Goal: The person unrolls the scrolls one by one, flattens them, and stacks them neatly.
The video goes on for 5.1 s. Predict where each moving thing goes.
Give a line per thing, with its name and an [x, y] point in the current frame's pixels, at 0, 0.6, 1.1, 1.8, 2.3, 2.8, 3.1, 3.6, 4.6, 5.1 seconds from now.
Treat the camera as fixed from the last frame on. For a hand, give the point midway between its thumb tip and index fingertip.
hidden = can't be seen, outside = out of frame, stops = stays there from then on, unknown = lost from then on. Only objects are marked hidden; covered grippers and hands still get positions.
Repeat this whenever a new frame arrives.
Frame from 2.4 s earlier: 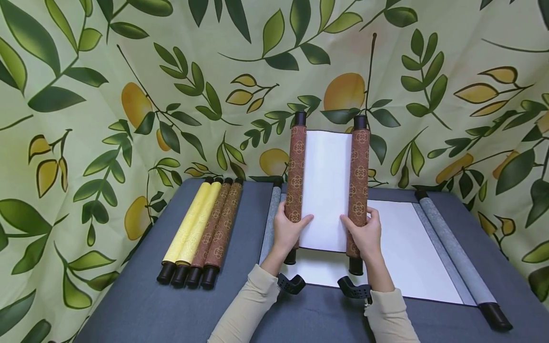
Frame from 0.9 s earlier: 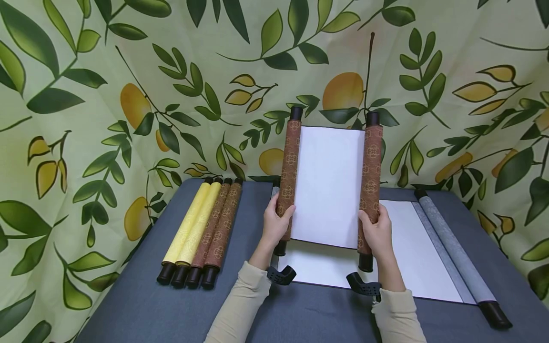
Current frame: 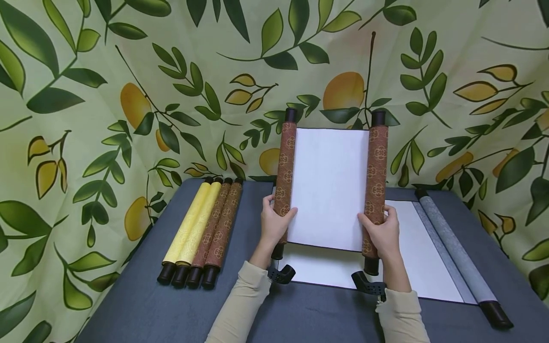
left hand: [289, 202] [289, 202] [284, 200] [282, 202] [280, 202] [278, 202] [276, 200] [271, 196] stops
right hand: [375, 210] [377, 211] [384, 208] [382, 213] [387, 213] [392, 213] [396, 210] [393, 212] [400, 210] [400, 210]

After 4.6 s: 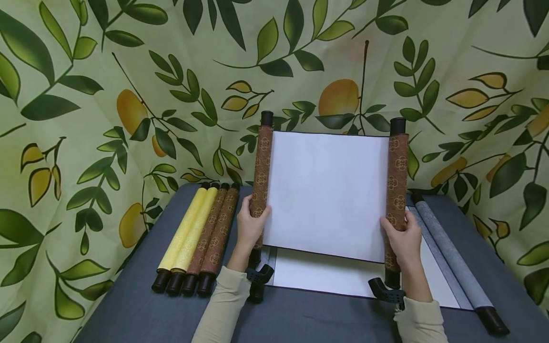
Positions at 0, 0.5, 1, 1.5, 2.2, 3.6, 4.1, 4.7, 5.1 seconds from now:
brown patterned scroll: [327, 194] [326, 194] [326, 196] [326, 198] [327, 197] [327, 203] stops
left hand: [266, 202] [264, 201] [260, 200] [261, 201] [256, 201] [253, 202] [249, 200] [246, 201] [243, 199]
right hand: [395, 214] [396, 215] [401, 214] [399, 216] [404, 216] [413, 217] [414, 218] [420, 217] [420, 218]

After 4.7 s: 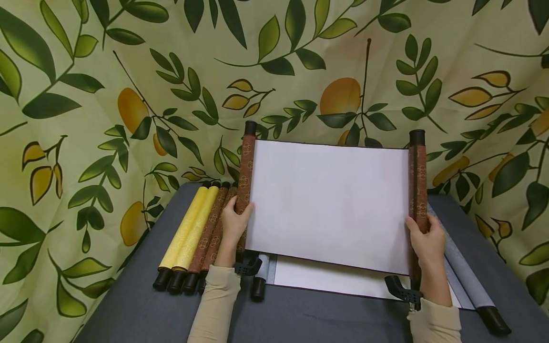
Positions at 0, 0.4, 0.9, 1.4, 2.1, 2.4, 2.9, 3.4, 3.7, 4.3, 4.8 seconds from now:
brown patterned scroll: [329, 204] [329, 206] [330, 207] [327, 208] [327, 211] [329, 213] [332, 220] [335, 231] [336, 239] stops
left hand: [247, 200] [244, 198] [247, 201] [243, 200] [237, 198] [238, 202] [238, 205] [246, 216] [249, 221] [252, 226] [252, 228]
right hand: [422, 217] [422, 218] [429, 222] [429, 220] [435, 222] [440, 227] [446, 229] [444, 235] [444, 242] [441, 243] [439, 243]

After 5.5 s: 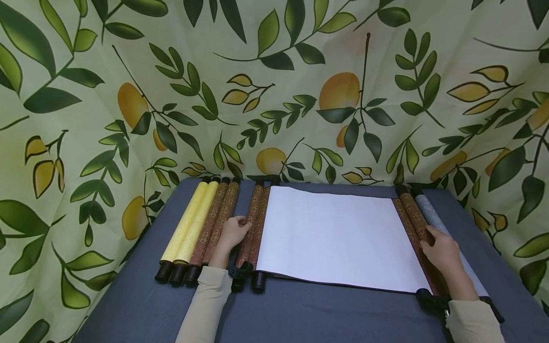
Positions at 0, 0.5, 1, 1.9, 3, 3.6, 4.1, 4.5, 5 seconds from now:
brown patterned scroll: [215, 226] [215, 226] [215, 226] [216, 224] [235, 213] [255, 196] [286, 185] [308, 184] [318, 184]
left hand: [249, 221] [221, 210] [208, 217] [211, 223] [228, 219] [247, 204] [279, 195] [303, 195] [311, 196]
right hand: [432, 236] [367, 227] [258, 241] [219, 244] [246, 229] [270, 224] [300, 218] [318, 211] [329, 212]

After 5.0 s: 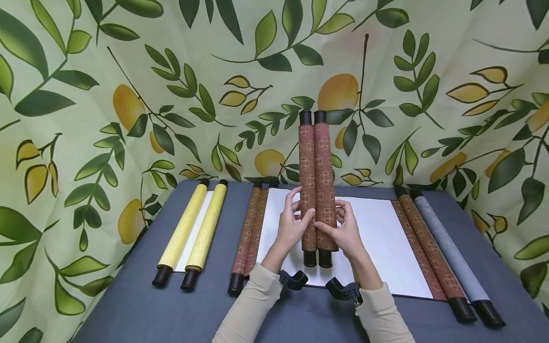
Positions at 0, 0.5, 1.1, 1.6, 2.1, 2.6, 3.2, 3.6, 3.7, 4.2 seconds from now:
left hand: [310, 198] [308, 198] [305, 199] [306, 202] [305, 200] [300, 197] stops
right hand: [328, 214] [324, 212] [324, 209] [325, 211] [330, 211] [336, 209] [336, 212] [339, 209] [341, 209] [345, 210]

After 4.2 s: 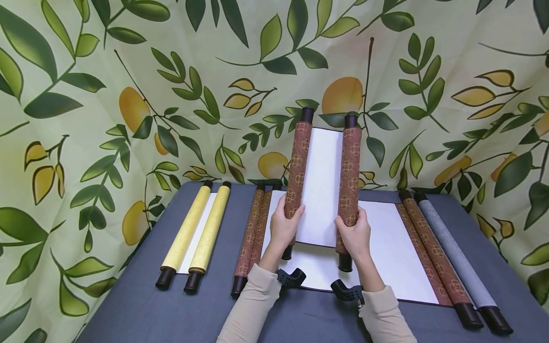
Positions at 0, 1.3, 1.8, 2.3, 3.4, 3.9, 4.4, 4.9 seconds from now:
left hand: [300, 199] [293, 200] [285, 196] [288, 198] [280, 194] [280, 196] [276, 204] [276, 201]
right hand: [349, 213] [353, 211] [359, 209] [362, 210] [371, 208] [371, 210] [371, 213] [379, 212]

